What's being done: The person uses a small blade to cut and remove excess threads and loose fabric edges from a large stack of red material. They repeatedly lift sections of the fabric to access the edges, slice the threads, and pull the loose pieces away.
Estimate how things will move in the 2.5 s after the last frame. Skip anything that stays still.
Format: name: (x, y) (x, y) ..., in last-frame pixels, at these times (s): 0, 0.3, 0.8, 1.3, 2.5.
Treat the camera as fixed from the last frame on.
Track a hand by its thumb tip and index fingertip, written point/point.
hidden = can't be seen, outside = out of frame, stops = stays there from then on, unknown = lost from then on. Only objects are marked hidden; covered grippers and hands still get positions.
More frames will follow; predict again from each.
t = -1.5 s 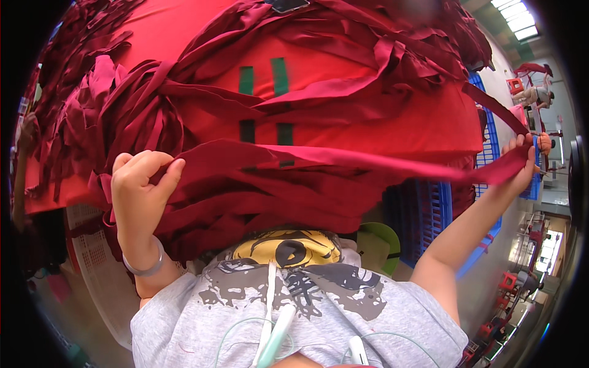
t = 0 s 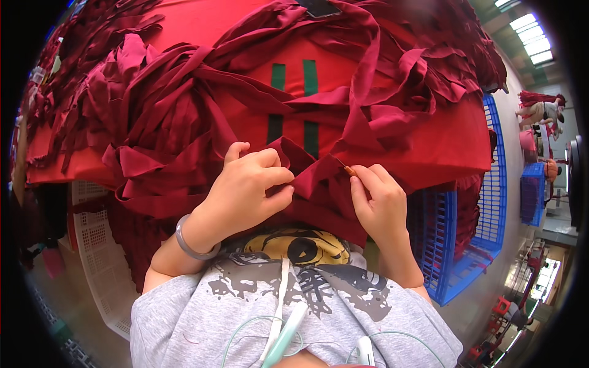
long dark red fabric strip: (316, 172) (318, 174) (313, 170) (315, 166) (309, 189)
small blade with orange-brown handle: (347, 168) (337, 160) (341, 169) (340, 156) (339, 158)
left hand: (287, 192)/(285, 184) (294, 193)/(287, 192) (291, 184)/(277, 191) (296, 186)/(282, 193) (284, 216)/(283, 198)
right hand: (354, 180)/(353, 170) (345, 170)/(343, 161) (348, 178)/(346, 169) (355, 164)/(343, 161) (327, 169)/(330, 181)

